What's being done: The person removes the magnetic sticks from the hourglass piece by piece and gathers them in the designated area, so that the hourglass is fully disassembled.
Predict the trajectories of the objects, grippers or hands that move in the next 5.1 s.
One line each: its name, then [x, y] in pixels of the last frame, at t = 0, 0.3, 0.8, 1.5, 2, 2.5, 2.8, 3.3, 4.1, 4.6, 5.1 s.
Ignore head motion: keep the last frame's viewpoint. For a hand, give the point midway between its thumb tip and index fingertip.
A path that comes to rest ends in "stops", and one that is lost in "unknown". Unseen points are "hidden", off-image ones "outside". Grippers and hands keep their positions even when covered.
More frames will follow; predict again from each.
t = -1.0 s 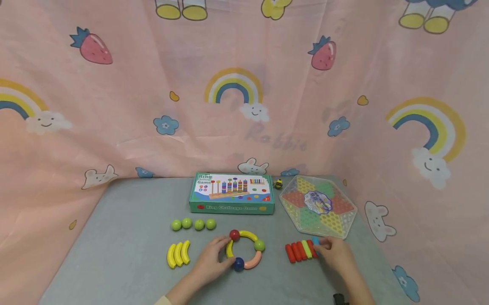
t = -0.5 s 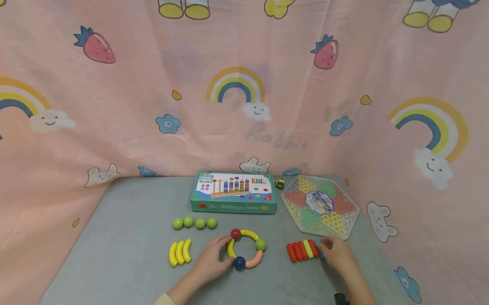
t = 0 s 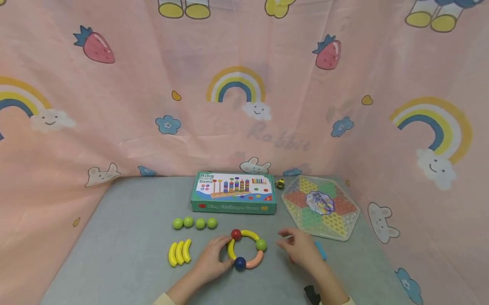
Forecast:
yellow curved magnetic stick: [231, 250] [231, 250] [231, 250] [231, 250] [233, 248] [232, 251] [230, 255] [214, 246] [195, 250] stops
left hand: [241, 248] [241, 248] [241, 249] [242, 248] [245, 247] [244, 250] [243, 255] [228, 245] [209, 250] [214, 243] [227, 237]
right hand: [285, 236] [267, 240] stops

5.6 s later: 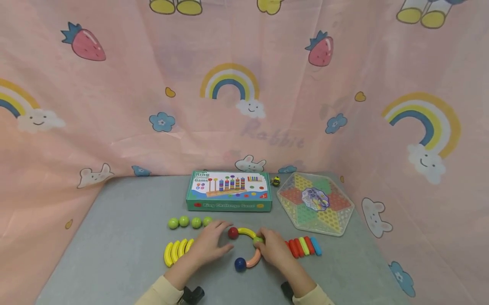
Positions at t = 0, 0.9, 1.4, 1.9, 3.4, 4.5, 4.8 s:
red magnetic ball: [233, 233] [230, 225] [228, 220] [222, 220] stops
yellow curved magnetic stick: [247, 231] [247, 231] [247, 231] [247, 231] [239, 242] [230, 247] [223, 245]
dark blue magnetic ball: [241, 264] [241, 264] [241, 264] [241, 264] [257, 273] stops
left hand: [241, 233] [245, 232] [240, 218] [233, 218] [245, 243] [242, 247] [235, 244]
right hand: [262, 240] [261, 240] [262, 240] [261, 240] [257, 242] [263, 252] [264, 251]

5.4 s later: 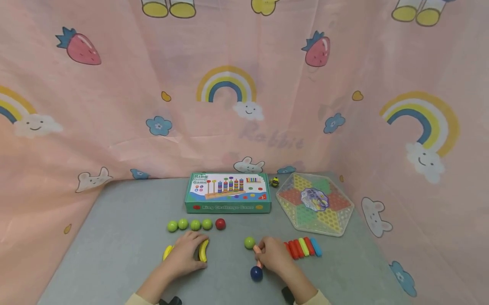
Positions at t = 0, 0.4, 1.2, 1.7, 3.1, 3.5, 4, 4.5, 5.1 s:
green magnetic ball: [250, 242] [249, 244] [244, 245] [243, 246] [235, 221] stops
pink curved magnetic stick: [258, 255] [258, 255] [256, 252] [256, 252] [254, 251] [254, 251] [254, 251] [254, 252] [246, 257]
dark blue magnetic ball: [257, 274] [259, 273] [261, 271] [262, 271] [263, 270] [263, 271] [264, 271] [263, 271] [259, 253]
left hand: [216, 250] [208, 252] [240, 247] [255, 243] [244, 221] [246, 223] [245, 223] [250, 225] [251, 244]

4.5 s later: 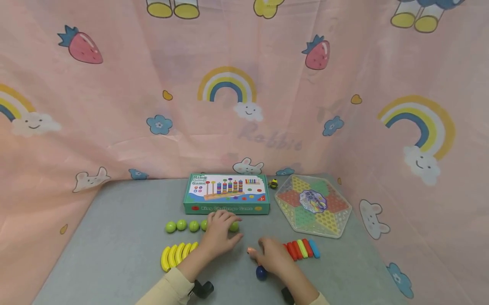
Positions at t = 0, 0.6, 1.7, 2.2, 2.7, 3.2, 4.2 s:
pink curved magnetic stick: [253, 253] [245, 258] [237, 253] [233, 259] [220, 252] [203, 252] hidden
dark blue magnetic ball: [261, 273] [258, 254] [253, 251] [253, 250] [254, 250] [253, 250] [248, 227]
left hand: [249, 226] [250, 245] [246, 254] [246, 261] [234, 252] [217, 252] [228, 249]
right hand: [260, 250] [261, 260] [254, 251] [255, 251] [255, 251] [254, 251] [252, 227]

